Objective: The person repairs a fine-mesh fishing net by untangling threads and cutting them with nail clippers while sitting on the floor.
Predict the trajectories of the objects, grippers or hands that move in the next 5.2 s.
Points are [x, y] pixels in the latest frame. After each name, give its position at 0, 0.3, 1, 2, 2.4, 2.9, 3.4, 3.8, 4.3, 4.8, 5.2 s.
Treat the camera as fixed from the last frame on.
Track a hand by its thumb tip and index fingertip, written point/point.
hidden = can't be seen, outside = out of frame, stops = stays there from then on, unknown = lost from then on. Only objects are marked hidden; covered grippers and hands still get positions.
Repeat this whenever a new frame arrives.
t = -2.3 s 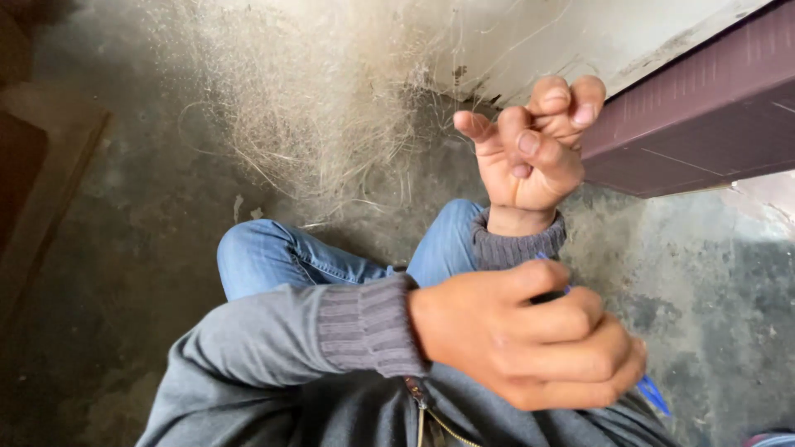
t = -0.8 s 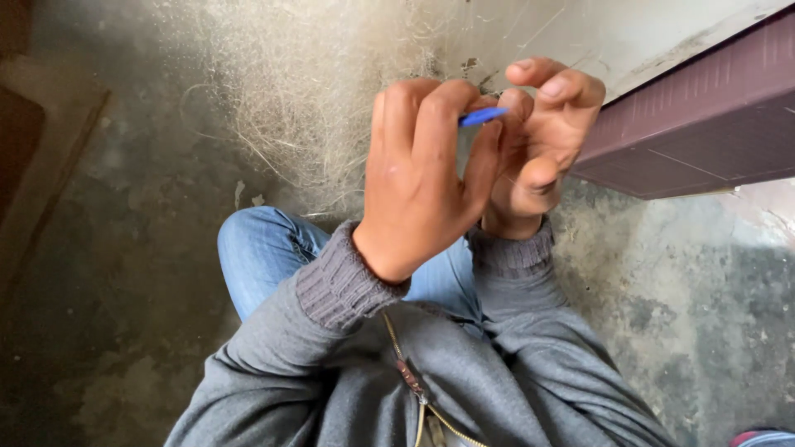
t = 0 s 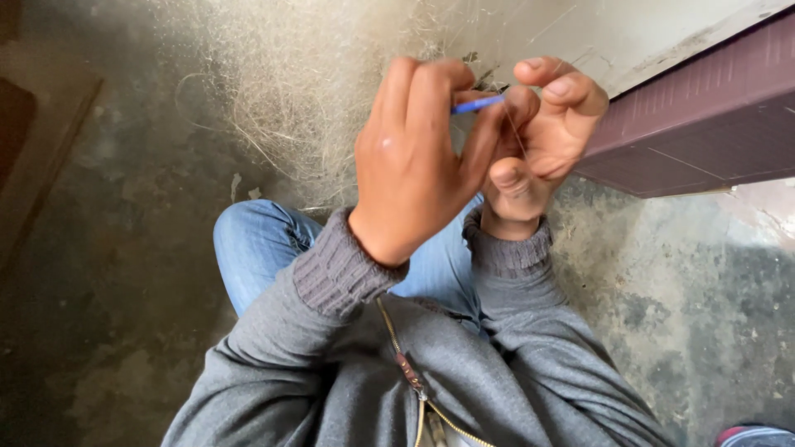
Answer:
blue plastic netting needle: [457, 109] [460, 134] [465, 196] [483, 140] [485, 117] [488, 99] [457, 87] [463, 112] [475, 105] [465, 103] [481, 98]
translucent fine-mesh fishing net: [325, 87] [325, 86] [328, 85] [342, 83] [337, 85] [339, 84] [325, 77] [323, 75] [331, 84] stops
left hand: [493, 99]/[464, 87] [474, 107]/[473, 113] [476, 171]/[479, 163] [474, 158]/[477, 137] [481, 141]/[473, 118] [480, 117]/[475, 113] [449, 97]/[447, 93] [448, 120]/[453, 105] [456, 120]/[468, 106] [450, 125]/[463, 88] [468, 111]/[484, 92]
right hand: [499, 164]/[552, 103] [502, 153]/[556, 94] [589, 163]/[602, 71] [560, 116]/[570, 103] [546, 121]/[556, 110] [558, 113]/[566, 102] [563, 113]/[569, 100] [552, 115]/[563, 101] [521, 97]/[545, 106] [530, 87]/[554, 96] [539, 84]/[563, 94]

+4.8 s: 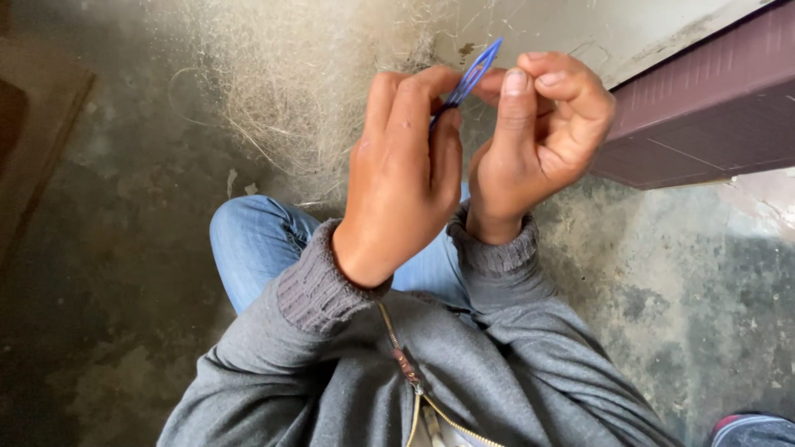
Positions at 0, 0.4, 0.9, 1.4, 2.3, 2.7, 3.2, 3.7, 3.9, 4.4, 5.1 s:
blue plastic netting needle: [457, 96] [473, 90] [500, 130] [298, 113] [406, 236] [408, 264] [433, 308] [445, 320] [446, 319] [437, 320] [502, 290]
translucent fine-mesh fishing net: [316, 77] [315, 74] [311, 70] [361, 61] [337, 68] [349, 65] [353, 65] [354, 64] [356, 62] [362, 60] [351, 65]
left hand: [443, 118]/[455, 80] [459, 103]/[476, 84] [500, 146]/[524, 97] [319, 117]/[336, 77] [397, 204]/[420, 205] [416, 237]/[432, 222] [448, 279]/[466, 259] [458, 292]/[479, 275] [464, 295]/[483, 274] [457, 290]/[478, 280] [508, 269]/[519, 251]
right hand: [524, 78]/[548, 88] [532, 75]/[556, 85] [527, 91]/[545, 87] [580, 115]/[577, 82] [584, 116]/[592, 80] [545, 112]/[596, 84] [525, 114]/[592, 91] [523, 105]/[595, 96] [526, 102]/[593, 99] [532, 92]/[593, 95] [551, 106]/[605, 82]

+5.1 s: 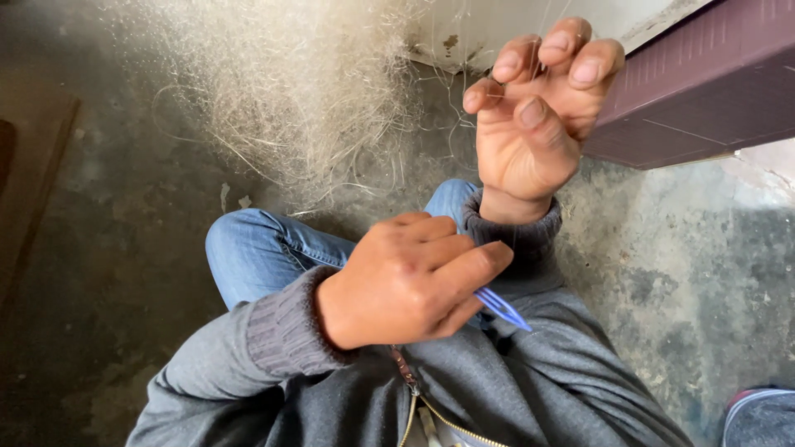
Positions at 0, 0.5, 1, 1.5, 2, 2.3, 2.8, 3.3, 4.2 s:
blue plastic netting needle: [487, 298] [521, 279] [533, 308] [563, 326] [597, 308] [528, 54] [459, 100] [465, 77] [506, 86]
translucent fine-mesh fishing net: [313, 79] [319, 80] [306, 84] [296, 89] [297, 91] [272, 93] [282, 90] stops
left hand: [491, 276]/[502, 255] [516, 253]/[526, 237] [538, 281]/[542, 257] [567, 308]/[568, 268] [586, 295]/[595, 251] [540, 86]/[466, 43] [446, 103]/[444, 88] [448, 86]/[458, 74] [487, 94]/[506, 47]
right hand: [526, 104]/[578, 76] [548, 100]/[558, 68] [526, 99]/[574, 79] [517, 109]/[582, 92] [530, 92]/[574, 97] [523, 77]/[575, 90] [521, 77]/[564, 82] [515, 75]/[547, 84] [506, 79]/[531, 85]

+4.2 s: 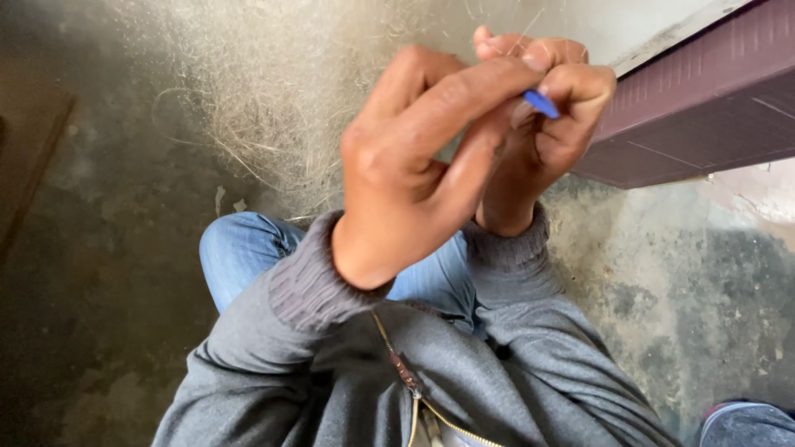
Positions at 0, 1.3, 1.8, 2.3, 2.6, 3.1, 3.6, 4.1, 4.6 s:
blue plastic netting needle: [522, 94] [364, 162] [415, 248] [426, 284] [440, 313] [476, 324] [490, 333] [477, 277] [466, 251]
left hand: [503, 102]/[525, 59] [379, 171]/[360, 157] [401, 225]/[426, 216] [421, 260]/[441, 247] [440, 291]/[456, 273] [477, 301]/[494, 283] [489, 300]/[504, 295] [474, 262]/[490, 249] [465, 245]/[478, 220]
right hand: [520, 89]/[540, 96] [523, 96]/[558, 99] [533, 105]/[562, 112] [532, 114]/[558, 115] [518, 123]/[552, 127] [502, 155]/[553, 138] [478, 161]/[536, 137] [470, 129]/[527, 110] [518, 100]/[531, 96]

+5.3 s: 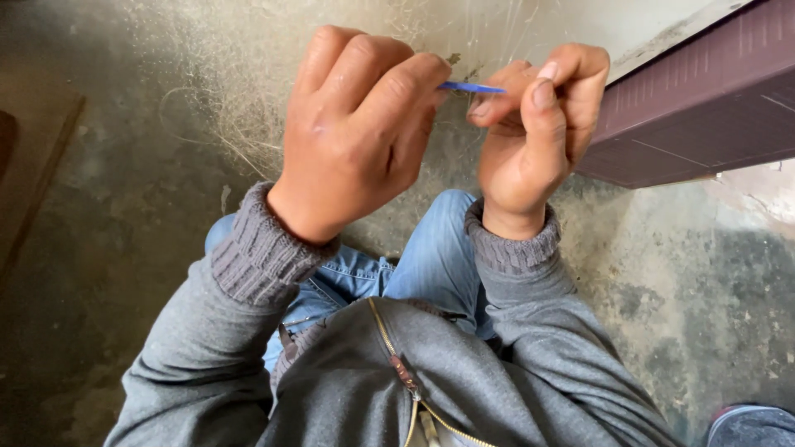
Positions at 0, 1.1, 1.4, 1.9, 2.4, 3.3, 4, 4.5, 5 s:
blue plastic netting needle: [450, 86] [521, 389] [496, 341] [400, 67] [313, 82] [369, 81] [353, 161] [458, 208] [485, 245]
translucent fine-mesh fishing net: [283, 77] [326, 87] [322, 86] [307, 75] [322, 74] [301, 78] [306, 69] [322, 86] [322, 89]
left hand: [434, 85]/[439, 66] [508, 376]/[528, 369] [484, 343]/[501, 329] [456, 71]/[458, 68] [358, 84]/[363, 83] [426, 106]/[404, 96] [390, 120]/[403, 124] [487, 187]/[492, 176] [504, 214]/[502, 201]
right hand: [542, 84]/[544, 80] [550, 110]/[533, 87] [548, 125]/[538, 101] [544, 92]/[526, 82] [551, 72]/[540, 57] [609, 122]/[593, 108] [625, 158]/[558, 108] [623, 127]/[561, 80] [534, 157]/[558, 84]

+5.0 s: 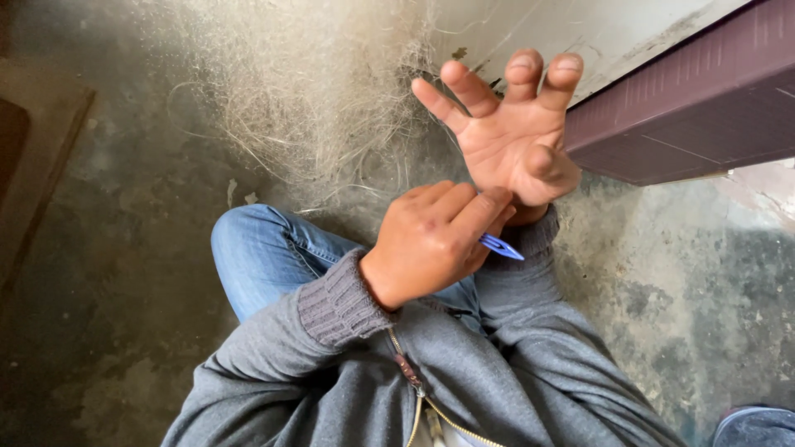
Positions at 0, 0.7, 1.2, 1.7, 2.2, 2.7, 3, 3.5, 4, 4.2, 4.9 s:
blue plastic netting needle: [488, 242] [427, 161] [422, 130] [478, 258] [523, 377] [408, 137] [387, 133] [366, 144] [392, 158] [396, 156] [476, 204]
left hand: [507, 211]/[505, 198] [467, 135]/[474, 108] [481, 113]/[477, 125] [529, 235]/[526, 221] [550, 417]/[559, 363] [473, 135]/[472, 110] [441, 131]/[438, 141] [412, 139]/[407, 152] [435, 154]/[428, 165] [439, 152]/[432, 164] [486, 176]/[499, 132]
right hand: [538, 153]/[562, 79] [493, 138]/[531, 77] [516, 107]/[543, 71] [548, 136]/[583, 75] [545, 130]/[567, 67] [555, 139]/[585, 74] [568, 138]/[605, 79] [587, 139]/[626, 79] [604, 134]/[653, 76] [606, 137]/[656, 83] [568, 151]/[615, 94]

